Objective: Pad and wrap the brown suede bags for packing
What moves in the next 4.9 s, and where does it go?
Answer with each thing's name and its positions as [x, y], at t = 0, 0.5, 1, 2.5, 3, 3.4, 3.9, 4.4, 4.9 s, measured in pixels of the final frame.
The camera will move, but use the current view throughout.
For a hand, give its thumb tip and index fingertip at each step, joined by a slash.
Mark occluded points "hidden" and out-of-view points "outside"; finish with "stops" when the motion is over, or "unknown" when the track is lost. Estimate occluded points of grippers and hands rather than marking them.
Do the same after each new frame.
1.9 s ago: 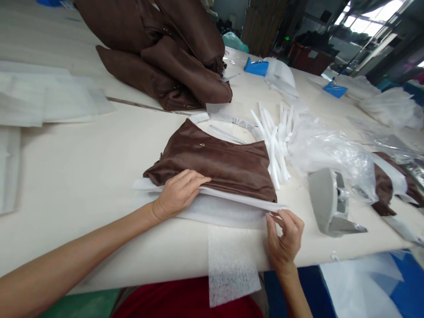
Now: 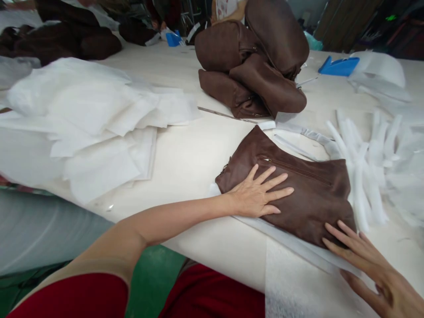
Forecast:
brown suede bag: [291, 190] [282, 185] [280, 187] [276, 184] [286, 189] [273, 183] [283, 187] [286, 189] [287, 189]
long translucent white wrapping strip: [298, 287] [298, 287] [300, 131] [305, 170] [290, 183] [297, 179] [290, 188] [294, 192] [292, 187]
left hand: [278, 212]/[291, 192] [273, 213]/[288, 193] [268, 219]/[289, 193] [273, 216]/[291, 193] [269, 197]/[274, 173] [269, 199]/[283, 201] [275, 204]/[283, 202] [275, 201]/[283, 200] [262, 234]/[288, 201]
right hand: [344, 273]/[327, 245] [279, 217]/[281, 190] [302, 140]/[302, 136] [312, 188]/[297, 175] [304, 206]/[289, 194] [305, 207]/[294, 198] outside/[288, 299] [291, 316]/[267, 290] [272, 304]/[256, 286]

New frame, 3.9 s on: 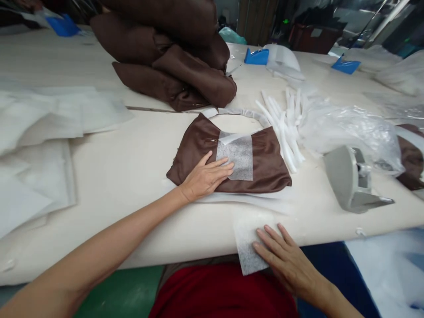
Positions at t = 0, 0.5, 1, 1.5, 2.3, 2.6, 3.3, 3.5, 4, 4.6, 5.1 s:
brown suede bag: [229, 161] [231, 162] [232, 161] [233, 160] [227, 162] [229, 158] [224, 159] [231, 150] [233, 151] [236, 152] [228, 162]
long translucent white wrapping strip: [235, 161] [235, 161] [236, 158] [237, 155] [234, 163] [234, 159] [241, 155] [246, 146] [250, 146] [252, 148] [235, 156]
piece of clear tape: hidden hidden hidden hidden hidden hidden hidden hidden [376, 189] [372, 219] [315, 189]
left hand: [225, 177]/[233, 173] [225, 175]/[232, 172] [222, 207]/[235, 171] [217, 194]/[236, 168] [221, 186]/[226, 176] [216, 171]/[219, 158] [237, 182]/[244, 159] [238, 178]/[247, 156] [238, 177]/[247, 156] [242, 177]/[249, 155] [242, 184]/[243, 160]
right hand: [275, 258]/[254, 247] [253, 255]/[231, 247] [241, 256]/[224, 251] [218, 270]/[205, 260] [229, 155]/[238, 158] [229, 157]/[239, 158] [280, 157]/[276, 155] [375, 187]/[366, 186] [378, 175]/[375, 188] [383, 208]/[379, 221] [312, 178]/[317, 190]

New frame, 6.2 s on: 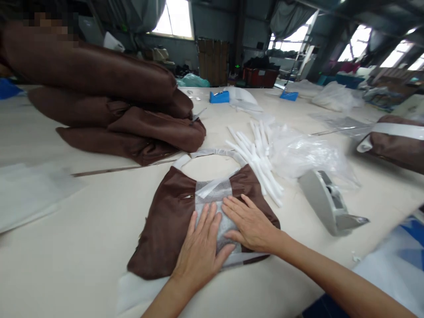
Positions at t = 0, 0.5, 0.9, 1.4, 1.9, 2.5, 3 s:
brown suede bag: [207, 221] [208, 211] [210, 212] [210, 211] [211, 222] stops
long translucent white wrapping strip: [216, 214] [216, 208] [217, 209] [216, 206] [217, 217] [219, 223] [216, 218]
piece of clear tape: [227, 205] [225, 191] [225, 191] [225, 191] [225, 191] [225, 191] hidden
piece of clear tape: hidden hidden [350, 210] [363, 239] [284, 223] [201, 205] [202, 202]
right hand: [224, 239]/[219, 211] [353, 207]/[344, 206] [349, 201]/[350, 210] [363, 231]/[366, 243] unknown

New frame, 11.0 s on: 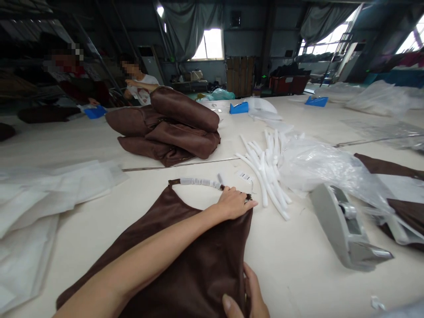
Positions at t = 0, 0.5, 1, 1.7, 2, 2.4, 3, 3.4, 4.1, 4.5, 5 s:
brown suede bag: [176, 265] [124, 285] [124, 276] [146, 233] [150, 222] [156, 221] [122, 264] [127, 256] [131, 248] [133, 245] [115, 264]
barcode tag in clear sleeve: [244, 177] [244, 177] [250, 228] [235, 256] stops
small white foam sheet: hidden hidden hidden hidden hidden [325, 199] [250, 219] [225, 222] stops
left hand: [255, 203]/[243, 205] [223, 232]/[224, 238] [215, 227]/[223, 226] [221, 219]/[222, 221] [222, 220]/[224, 219] [222, 218]/[224, 223] [212, 215]/[218, 218] [207, 215]/[208, 207] [210, 217]/[209, 225] [209, 218]/[210, 224] [208, 216]/[207, 225]

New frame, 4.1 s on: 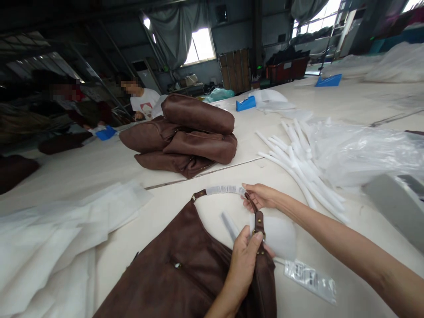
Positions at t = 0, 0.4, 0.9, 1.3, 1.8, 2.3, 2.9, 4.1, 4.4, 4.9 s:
brown suede bag: [182, 278] [184, 274] [173, 304] [171, 310] [176, 303] [184, 303] [190, 298] [192, 290] [194, 286] [184, 294]
small white foam sheet: [278, 237] [278, 237] [278, 234] [272, 235] [268, 236] [263, 237] [263, 232] [251, 228] [256, 226] [256, 228]
left hand: [263, 231]/[258, 238] [260, 231]/[259, 237] [260, 230]/[258, 240] [261, 232]/[242, 215] [261, 233]/[250, 213] [243, 221]/[239, 217] [263, 223]/[258, 220] [248, 219]/[251, 220] [259, 220]/[267, 221] [261, 216]/[267, 221]
right hand: [243, 186]/[245, 197] [251, 197]/[255, 207] [292, 216]/[283, 220] [268, 229]/[270, 228] [263, 228]/[264, 229] [264, 235]/[262, 225] [266, 231]/[263, 223] [263, 221]/[266, 238] [261, 221]/[261, 233] [260, 227]/[261, 235]

